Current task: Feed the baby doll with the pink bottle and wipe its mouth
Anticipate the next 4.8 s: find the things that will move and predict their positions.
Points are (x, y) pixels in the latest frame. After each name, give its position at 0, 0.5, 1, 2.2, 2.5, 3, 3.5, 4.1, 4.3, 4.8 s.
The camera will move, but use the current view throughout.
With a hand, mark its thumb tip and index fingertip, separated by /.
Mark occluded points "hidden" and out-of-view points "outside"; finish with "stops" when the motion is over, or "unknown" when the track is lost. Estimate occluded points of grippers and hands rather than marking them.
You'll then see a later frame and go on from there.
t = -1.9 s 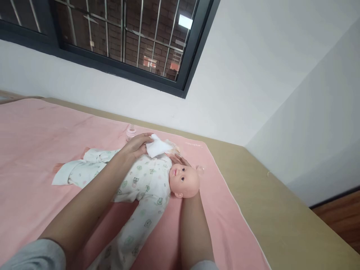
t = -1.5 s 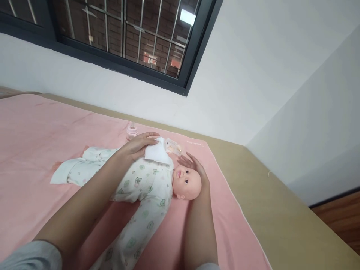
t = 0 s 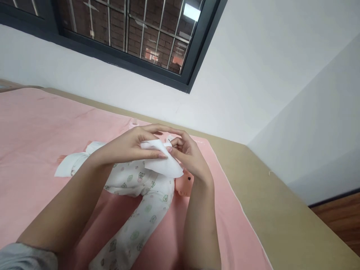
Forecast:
white wipe: (162, 158) (161, 156) (175, 161) (175, 164) (175, 167) (177, 170) (177, 163) (177, 164) (177, 165) (178, 169)
left hand: (166, 157)/(170, 157) (157, 152)/(161, 160) (164, 156)/(174, 164) (163, 161)/(171, 170) (164, 162)/(174, 171) (170, 167)/(169, 172) (168, 159)/(177, 165) (169, 161)/(177, 168) (169, 162)/(177, 169) (171, 165)/(176, 173)
right hand: (166, 148)/(167, 133) (215, 145)/(211, 140) (196, 153)/(192, 153) (195, 154)/(190, 155) stops

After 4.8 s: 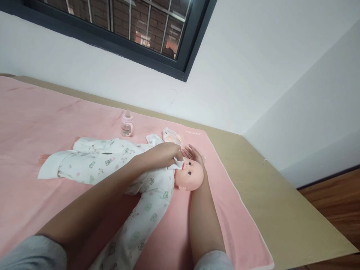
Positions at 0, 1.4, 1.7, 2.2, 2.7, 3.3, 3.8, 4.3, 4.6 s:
left hand: (170, 160)/(176, 168) (173, 159)/(183, 167) (171, 157)/(180, 164) (169, 156)/(178, 162) (169, 158)/(177, 166) (173, 161)/(181, 169) (169, 157)/(180, 165) (168, 158)/(181, 166) (169, 158)/(181, 168)

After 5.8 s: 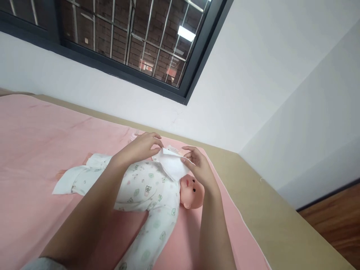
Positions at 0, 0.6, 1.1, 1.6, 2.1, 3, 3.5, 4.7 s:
white wipe: (172, 163) (185, 155) (176, 149) stops
pink baby bottle: (135, 137) (135, 137) (135, 137) (135, 137) (135, 137) (135, 137) (136, 142) (176, 158)
clear bottle cap: hidden (202, 175) (202, 175) (202, 175) (202, 175) (204, 175) (204, 175) (190, 150)
left hand: (159, 149)/(163, 152) (140, 142)/(143, 138) (137, 145)/(141, 139) (134, 146)/(138, 139) (130, 151)/(132, 143) (135, 144)/(128, 134) (138, 145)/(137, 137) (177, 167)/(179, 141)
right hand: (183, 159)/(182, 149) (189, 153)/(189, 146) (180, 150)/(183, 144) (188, 150)/(191, 146) (210, 167)/(210, 168) (199, 175)/(207, 170) (199, 175)/(209, 172) (189, 158)/(191, 141)

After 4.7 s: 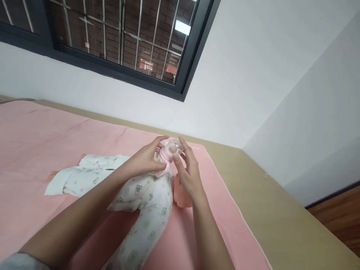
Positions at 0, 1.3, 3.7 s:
pink baby bottle: (164, 156) (205, 167) (204, 167)
clear bottle cap: (175, 147) (210, 162) (208, 161)
left hand: (166, 165)/(169, 139) outside/(186, 257) unknown
right hand: (175, 156)/(179, 138) (201, 167)/(213, 157) (199, 171)/(212, 159)

